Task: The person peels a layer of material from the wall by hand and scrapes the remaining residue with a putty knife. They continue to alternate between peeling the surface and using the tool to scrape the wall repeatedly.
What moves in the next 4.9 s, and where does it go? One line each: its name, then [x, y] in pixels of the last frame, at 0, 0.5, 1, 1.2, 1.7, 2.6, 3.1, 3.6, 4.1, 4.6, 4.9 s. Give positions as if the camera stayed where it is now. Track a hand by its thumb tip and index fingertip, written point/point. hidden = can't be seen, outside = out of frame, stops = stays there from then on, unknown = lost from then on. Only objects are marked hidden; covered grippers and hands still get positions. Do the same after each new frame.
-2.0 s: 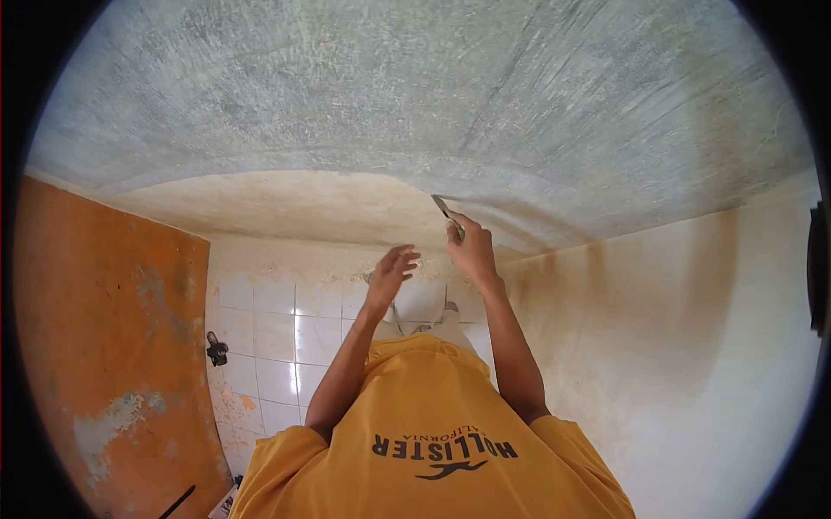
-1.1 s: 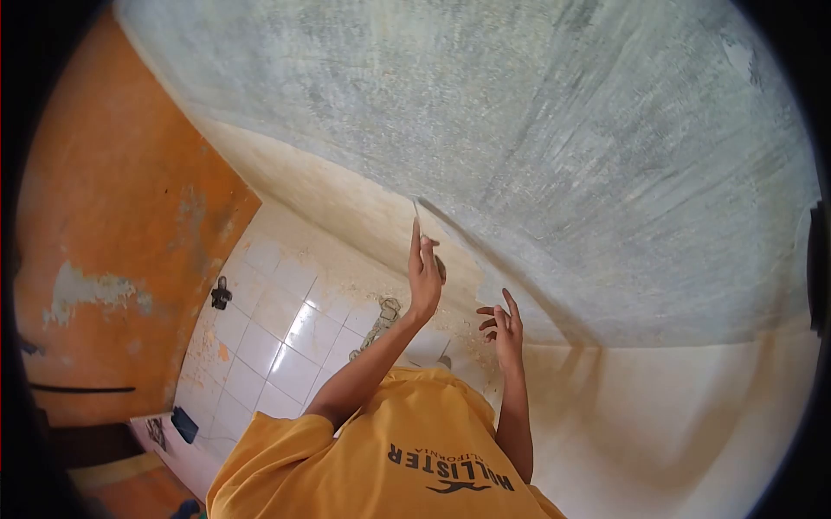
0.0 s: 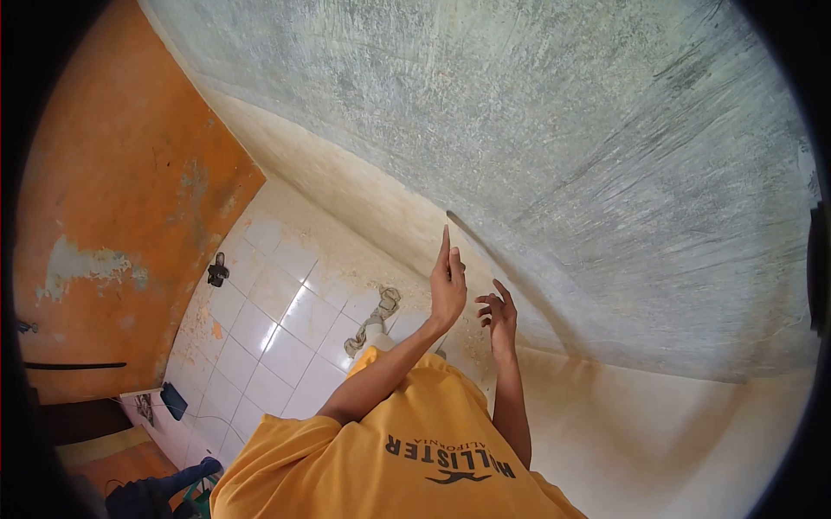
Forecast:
putty knife with green handle: [449, 241] [460, 248] [449, 239] [460, 248] [447, 237] [415, 217] [418, 224] [408, 216] [416, 217] [400, 212] [407, 216]
left hand: [456, 253]/[446, 232] [463, 257]/[452, 233] [457, 247]/[444, 225] [466, 259]/[454, 233] [453, 247]/[440, 223] [422, 228]/[410, 207] [423, 234]/[416, 215] [412, 222]/[406, 209] [419, 226]/[411, 208] [407, 219]/[402, 205] [411, 220]/[406, 209]
right hand: [492, 297]/[494, 282] [487, 302]/[489, 290] [483, 304]/[484, 292] [477, 304]/[479, 291] [478, 299]/[477, 288] [472, 315]/[472, 304] [463, 302]/[463, 291] [462, 304]/[462, 294] [483, 280]/[483, 268] [486, 271]/[484, 262] [486, 268]/[482, 262]

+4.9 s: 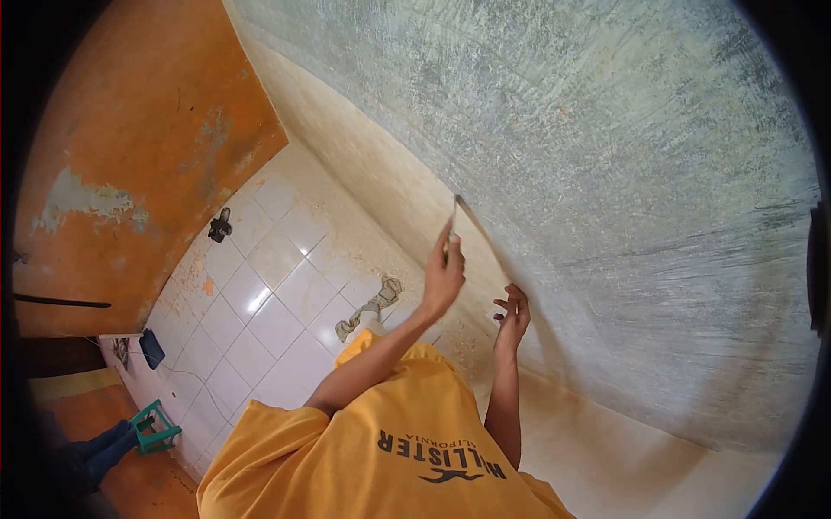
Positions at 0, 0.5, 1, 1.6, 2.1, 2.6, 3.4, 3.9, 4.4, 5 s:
putty knife with green handle: [453, 230] [452, 229] [460, 235] [447, 217] [453, 227] [453, 227] [431, 251] [438, 260] [456, 244] [443, 217]
left hand: [459, 236]/[452, 220] [455, 236]/[452, 219] [464, 243]/[458, 223] [451, 227]/[445, 211] [456, 236]/[450, 216] [455, 238]/[451, 217] [420, 240]/[429, 232] [415, 254]/[421, 240] [353, 218]/[373, 226] [351, 215]/[375, 226]
right hand: [513, 294]/[509, 286] [511, 298]/[513, 287] [513, 301]/[516, 290] [508, 303]/[509, 291] [494, 295]/[495, 285] [487, 299]/[489, 288] [476, 294]/[473, 283] [435, 269]/[437, 257] [451, 262]/[458, 242] [439, 224]/[447, 210]

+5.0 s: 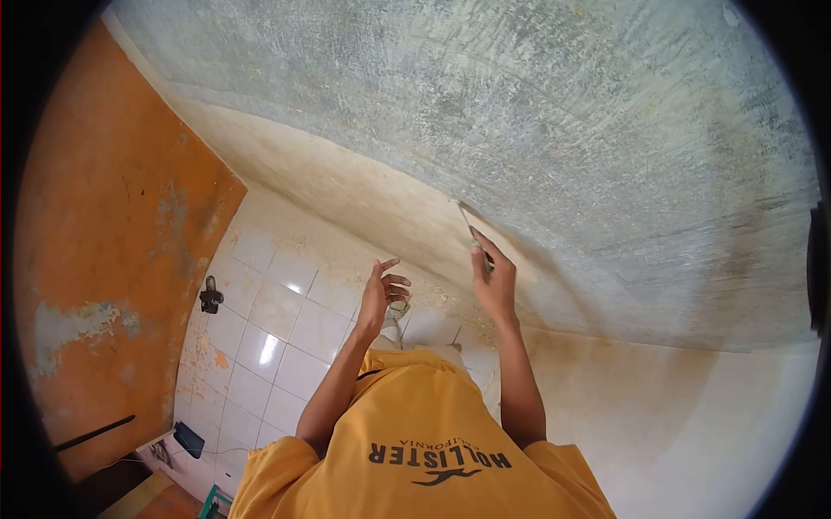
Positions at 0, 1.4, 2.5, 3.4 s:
left hand: [375, 261]/[399, 261] [361, 260]/[382, 261] [361, 272]/[380, 274] [379, 265]/[397, 267]
right hand: [475, 248]/[476, 229] [459, 237]/[460, 222] [467, 244]/[468, 227] [479, 251]/[479, 233]

